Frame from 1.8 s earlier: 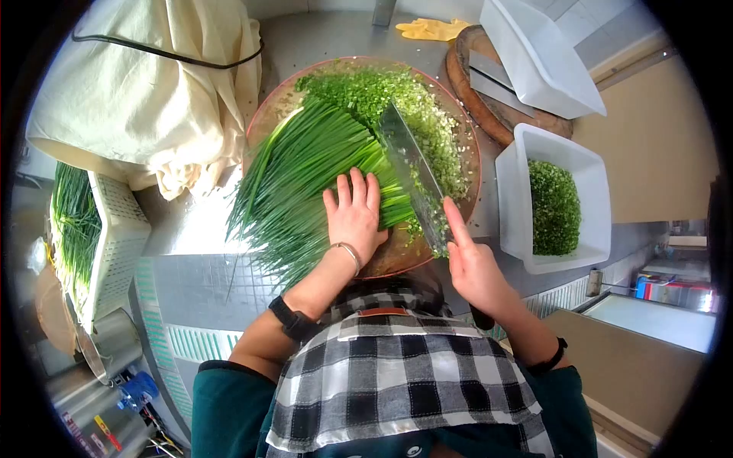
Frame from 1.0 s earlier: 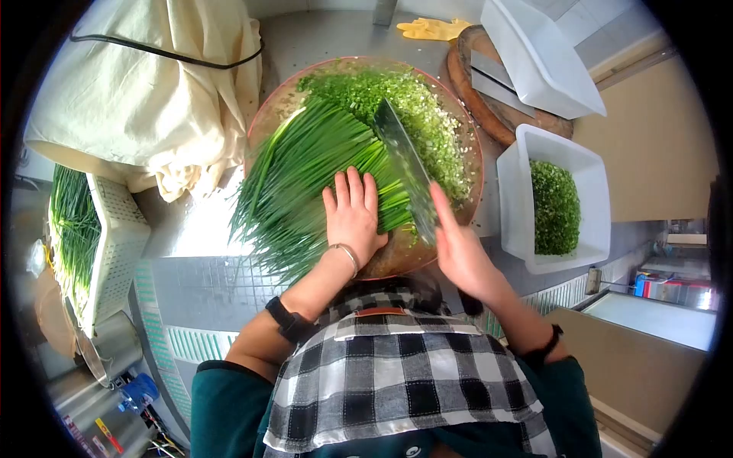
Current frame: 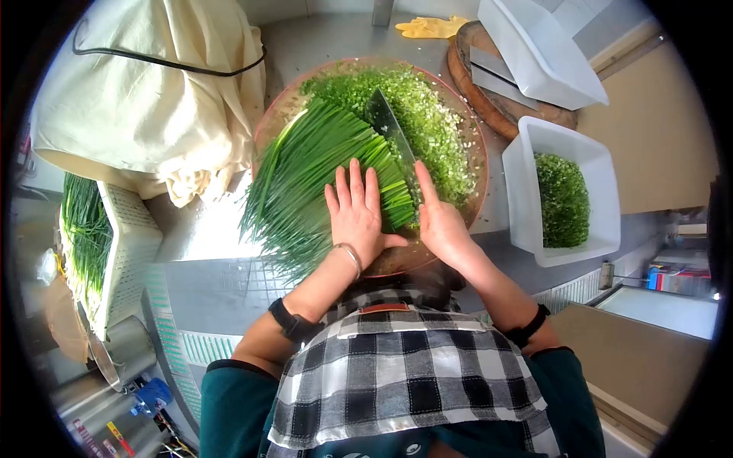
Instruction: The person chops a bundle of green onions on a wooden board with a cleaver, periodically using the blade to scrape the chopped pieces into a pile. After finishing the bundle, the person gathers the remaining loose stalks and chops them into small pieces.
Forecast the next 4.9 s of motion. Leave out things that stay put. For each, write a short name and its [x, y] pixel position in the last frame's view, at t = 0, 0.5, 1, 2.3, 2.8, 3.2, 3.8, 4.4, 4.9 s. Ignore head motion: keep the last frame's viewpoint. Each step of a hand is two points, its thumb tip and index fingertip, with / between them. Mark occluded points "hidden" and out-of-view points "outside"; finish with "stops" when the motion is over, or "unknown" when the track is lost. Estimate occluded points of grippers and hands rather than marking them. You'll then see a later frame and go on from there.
steel cleaver: [395, 140] [396, 144] [399, 146] [393, 137] [387, 124] [370, 104] [354, 105] stops
bundle of green onions: [323, 183] [331, 191] [333, 192] [330, 196] [327, 187] [326, 188] [324, 186] [330, 195] [329, 195]
left hand: [389, 225]/[371, 168] [378, 165]/[381, 162] [383, 158]/[382, 158] [339, 125]/[331, 120] [339, 130]/[335, 125] [339, 132]/[334, 126] [341, 126]/[335, 118] [307, 121]/[302, 122] [306, 122]/[302, 120]
right hand: [424, 211]/[425, 158] [425, 214]/[426, 160] [425, 215]/[427, 159] [444, 189]/[429, 140] [435, 166]/[415, 116] [425, 153]/[407, 103] [402, 151]/[384, 111] [409, 134]/[379, 96] [413, 137]/[388, 94]

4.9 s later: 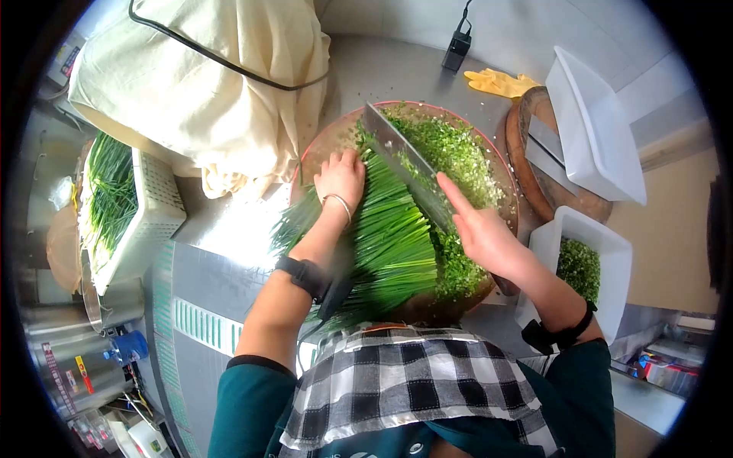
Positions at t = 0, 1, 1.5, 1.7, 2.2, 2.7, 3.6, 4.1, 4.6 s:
steel cleaver: [408, 166] [392, 152] [378, 141] [401, 149] [374, 144] [365, 142] [385, 164] [362, 146] [367, 148]
left hand: [357, 160]/[353, 156] [355, 159]/[351, 158] [357, 157]/[347, 152] [346, 158]/[342, 159] [350, 164]/[344, 165] [350, 170]/[344, 170] [351, 168]/[342, 164] [328, 169]/[318, 173] [374, 178]/[363, 170]
right hand: [457, 217]/[446, 169] [437, 196]/[423, 152] [421, 182]/[405, 142] [452, 192]/[436, 148] [420, 182]/[402, 142] [410, 183]/[395, 144] [439, 200]/[413, 158] [416, 191]/[391, 148] [419, 196]/[400, 156]

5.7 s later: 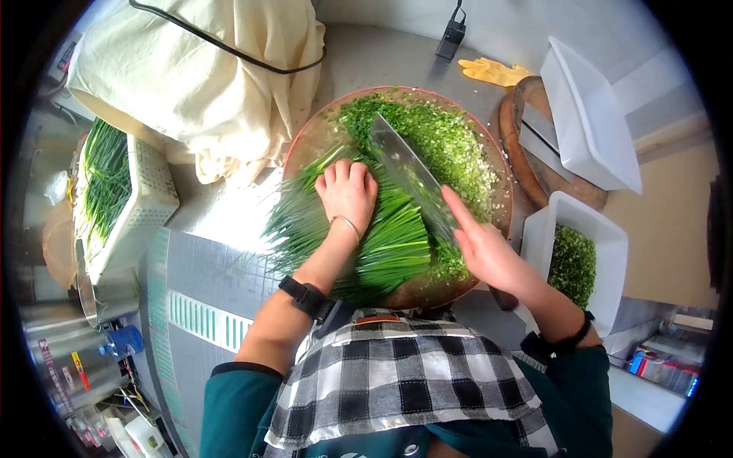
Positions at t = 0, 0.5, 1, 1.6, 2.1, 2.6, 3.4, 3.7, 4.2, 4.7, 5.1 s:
steel cleaver: [413, 177] [413, 176] [395, 157] [385, 151] [393, 159] [365, 138] [360, 150] [354, 134] [329, 136] [373, 145] [414, 185]
left hand: [366, 172]/[362, 167] [366, 172]/[363, 168] [363, 171]/[361, 167] [368, 171]/[365, 164] [335, 156]/[326, 158] [334, 158]/[327, 158] [335, 161]/[329, 162] [333, 161]/[328, 163] [333, 160]/[327, 163] [330, 154]/[320, 151] [369, 187]/[364, 182]
right hand: [458, 234]/[448, 186] [465, 230]/[459, 178] [438, 209]/[428, 163] [426, 206]/[414, 162] [447, 205]/[432, 155] [412, 181]/[394, 139] [424, 180]/[390, 146] [401, 168]/[382, 129] [384, 169]/[358, 133] [417, 187]/[403, 145] [468, 252]/[465, 199]

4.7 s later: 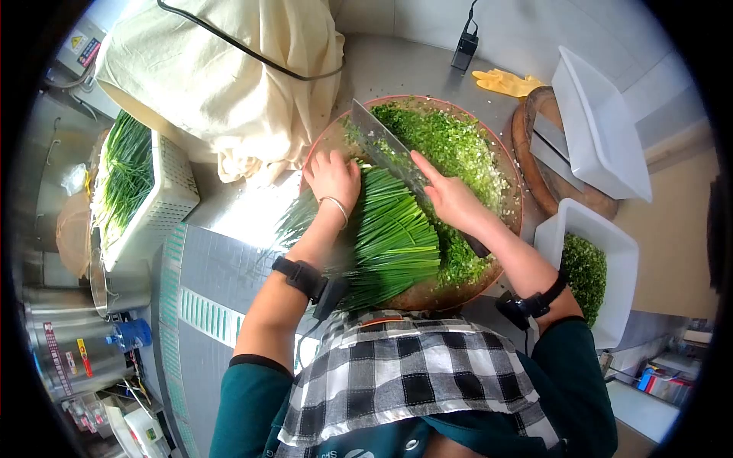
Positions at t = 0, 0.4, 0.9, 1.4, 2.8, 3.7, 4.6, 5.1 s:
steel cleaver: [388, 149] [425, 185] [396, 166] [411, 174] [451, 192] [454, 221] [432, 188] [433, 191]
bundle of green onions: [362, 235] [360, 234] [359, 235] [360, 224] hidden hidden [364, 219] [362, 217]
left hand: [348, 157]/[338, 154] [384, 189]/[379, 185] [386, 189]/[381, 185] [414, 270]/[413, 216] unknown
right hand: [430, 190]/[416, 149] [475, 251]/[473, 199] [434, 216]/[426, 171] [456, 229]/[444, 184] [480, 250]/[487, 242] [483, 279]/[490, 275] [456, 239]/[463, 238] [456, 254]/[464, 252]

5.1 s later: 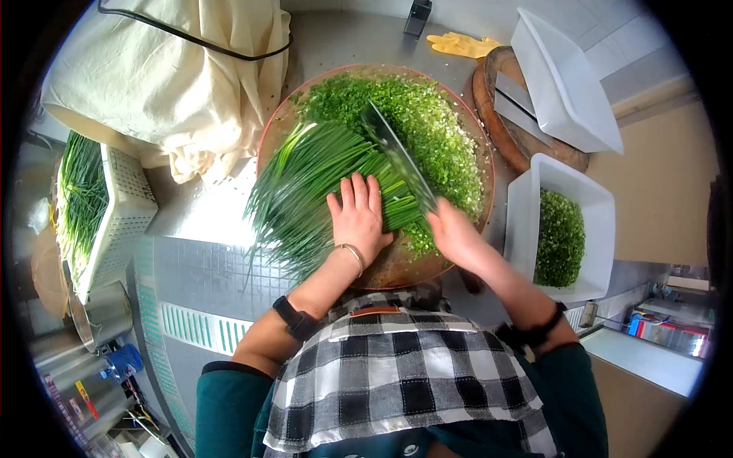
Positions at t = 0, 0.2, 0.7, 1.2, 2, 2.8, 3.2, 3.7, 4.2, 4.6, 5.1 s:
steel cleaver: [399, 158] [401, 155] [396, 160] [411, 177] [395, 157] [399, 157] [397, 166] [416, 184] [406, 162] [382, 149] [386, 148]
left hand: [384, 234]/[369, 174] [383, 232]/[369, 173] [383, 230]/[369, 173] [385, 232]/[371, 174] [380, 229]/[362, 171] [381, 230]/[364, 173] [380, 231]/[364, 173] [373, 236]/[357, 173] [373, 235]/[359, 175] [374, 236]/[361, 176] [386, 242]/[394, 217]
right hand: [432, 221]/[440, 218] [434, 207]/[440, 204] [427, 212]/[434, 209] [447, 232]/[453, 229] [422, 208]/[430, 207] [428, 204]/[436, 202] [427, 218]/[433, 217] [449, 246]/[456, 238] [437, 220]/[444, 221] [410, 213]/[417, 214] [409, 201]/[415, 202]

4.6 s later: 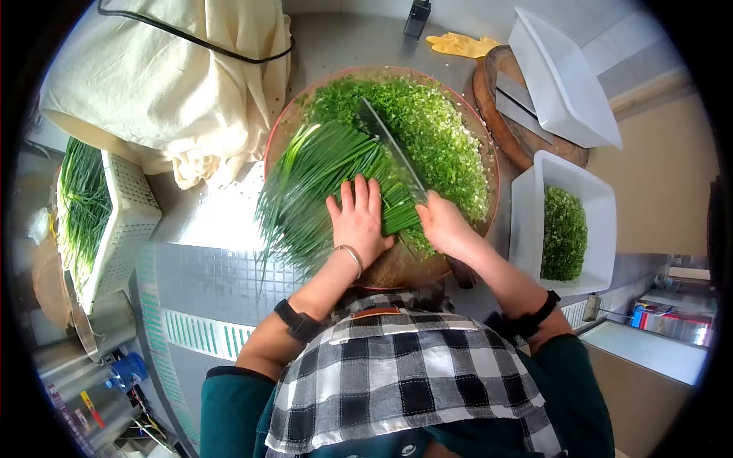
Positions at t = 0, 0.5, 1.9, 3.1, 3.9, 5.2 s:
steel cleaver: [391, 150] [395, 149] [397, 156] [379, 122] [361, 126] [357, 119]
left hand: [385, 236]/[371, 177] [398, 242]/[406, 216] [364, 168]/[360, 166] [337, 145]/[334, 141] [338, 148]/[334, 143] [312, 140]/[304, 142]
right hand: [421, 212]/[427, 213] [419, 201]/[424, 202] [422, 209]/[425, 194] [429, 166]/[439, 164] [407, 165]/[414, 166] [413, 154]/[423, 154]

